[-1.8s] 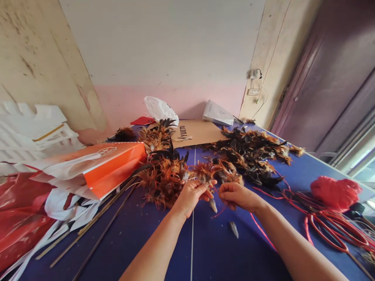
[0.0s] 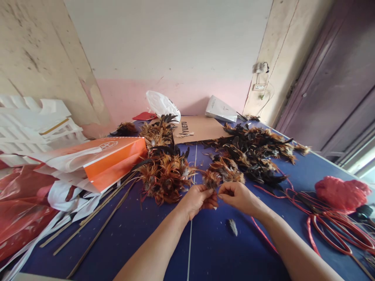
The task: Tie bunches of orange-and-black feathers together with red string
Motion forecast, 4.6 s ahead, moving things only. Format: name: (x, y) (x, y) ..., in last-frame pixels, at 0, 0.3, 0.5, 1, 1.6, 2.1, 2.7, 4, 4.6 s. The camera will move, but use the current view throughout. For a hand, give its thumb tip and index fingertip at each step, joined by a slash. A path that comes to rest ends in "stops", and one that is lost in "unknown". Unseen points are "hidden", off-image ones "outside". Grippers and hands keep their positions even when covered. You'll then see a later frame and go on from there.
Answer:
small orange-brown feather bunch: (211, 181) (213, 185) (216, 186) (217, 202) (234, 207) (212, 190) (216, 189) (210, 195) (211, 196)
left hand: (218, 189)/(217, 196) (219, 190)/(216, 201) (221, 196)/(219, 204) (223, 210)/(220, 218) (230, 211)/(226, 221) (213, 184)/(212, 195) (214, 189)/(212, 203) (215, 191)/(213, 202) (216, 197)/(211, 207)
right hand: (221, 197)/(220, 200) (223, 196)/(220, 198) (222, 194)/(222, 198) (220, 200)/(218, 206) (225, 200)/(227, 204) (216, 193)/(216, 202) (219, 202)/(214, 210) (217, 194)/(217, 202) (219, 194)/(215, 199)

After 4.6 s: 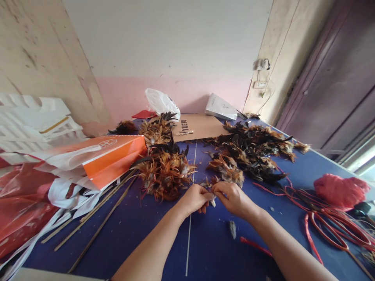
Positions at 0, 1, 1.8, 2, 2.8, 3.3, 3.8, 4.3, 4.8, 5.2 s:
small orange-brown feather bunch: (210, 194) (210, 195) (212, 185) (209, 184) (209, 183) (211, 187) (209, 187) (209, 187) (210, 191) (212, 193)
left hand: (215, 195)/(209, 205) (214, 187)/(215, 197) (214, 189)/(213, 193) (211, 186)/(209, 189) (210, 185)/(207, 188) (215, 191)/(211, 194) (212, 189)/(209, 191) (211, 190)/(207, 189) (215, 195)/(211, 191) (217, 193)/(213, 191)
right hand: (217, 192)/(214, 196) (219, 191)/(218, 196) (226, 175)/(221, 173) (223, 180)/(223, 182) (227, 179)/(225, 179) (217, 189)/(212, 191) (217, 185)/(217, 191) (215, 189)/(217, 194) (217, 191)/(211, 189) (217, 190)/(214, 190)

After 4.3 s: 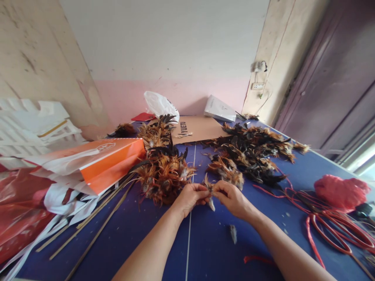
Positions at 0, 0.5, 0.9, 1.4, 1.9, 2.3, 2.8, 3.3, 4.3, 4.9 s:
right hand: (215, 193)/(217, 198) (217, 194)/(210, 192) (217, 193)/(214, 193) (214, 193)/(211, 188) (215, 193)/(212, 193) (214, 193)/(210, 190) (221, 187)/(219, 189) (221, 191)/(218, 192) (224, 187)/(223, 189) (223, 183)/(221, 185)

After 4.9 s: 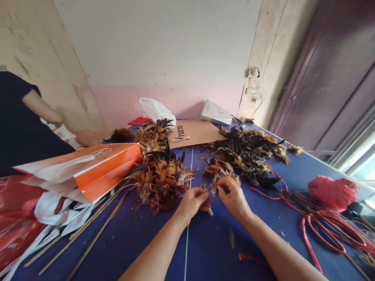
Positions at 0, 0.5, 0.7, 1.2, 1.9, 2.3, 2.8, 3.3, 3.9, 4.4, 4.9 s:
small orange-brown feather bunch: (209, 196) (209, 195) (209, 193) (206, 187) (175, 171) (161, 185) hidden hidden hidden hidden hidden
fluffy orange-and-grey feather bunch: (223, 171) (223, 171) (223, 171) (223, 171) (223, 171) (223, 171) (223, 171) (223, 171) (214, 171) (211, 172) (212, 175)
left hand: (211, 192)/(208, 198) (211, 195)/(207, 199) (210, 192)/(210, 197) (210, 193)/(205, 192) (179, 173)/(177, 174) (156, 181)/(154, 181) (212, 186)/(212, 188) (207, 189)/(208, 191) stops
right hand: (220, 187)/(218, 188) (221, 189)/(219, 190) (220, 189)/(217, 189) (214, 195)/(208, 194) (223, 185)/(219, 180) (228, 180)/(226, 175) (242, 174)/(240, 175) (230, 178)/(228, 178) (218, 176)/(224, 172) (216, 179)/(219, 175) (215, 174)/(215, 175)

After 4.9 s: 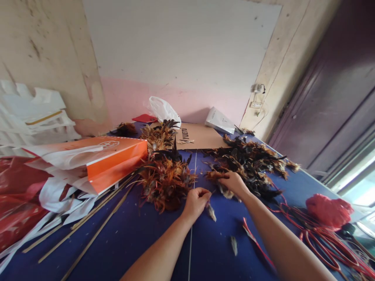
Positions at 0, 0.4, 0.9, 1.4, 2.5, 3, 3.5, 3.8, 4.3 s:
fluffy orange-and-grey feather bunch: (221, 180) (225, 181) (223, 181) (219, 186) (211, 190) (207, 188) (211, 187) (212, 190) (213, 181)
left hand: (211, 193)/(211, 197) (214, 191)/(213, 192) (226, 186)/(224, 181) (220, 186)/(218, 184) (203, 183)/(201, 180) (200, 184)/(198, 180) (207, 187)/(205, 183) (212, 190)/(210, 188) (203, 184)/(201, 183)
right hand: (220, 180)/(219, 181) (225, 181)/(222, 180) (223, 186)/(218, 184) (221, 192)/(215, 177) (230, 180)/(227, 178) (218, 193)/(215, 183) (219, 190)/(219, 192) (220, 191)/(216, 190) (228, 183)/(227, 182)

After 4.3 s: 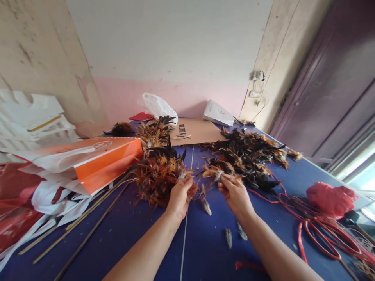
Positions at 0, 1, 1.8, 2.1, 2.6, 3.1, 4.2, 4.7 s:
fluffy orange-and-grey feather bunch: (202, 176) (197, 183) (206, 189) (208, 189) (212, 181) (217, 175) (221, 174) (223, 173)
left hand: (196, 180)/(194, 178) (202, 185)/(202, 185) (206, 188)/(206, 190) (206, 188)/(206, 189) (204, 187)/(204, 187) (191, 176)/(192, 185) (199, 185)/(199, 182) (192, 182)/(191, 179)
right hand: (221, 177)/(221, 176) (209, 193)/(206, 188) (209, 196)/(210, 197) (205, 197)/(207, 197) (212, 190)/(212, 190) (219, 183)/(220, 186) (222, 182)/(221, 181) (222, 181)/(221, 180)

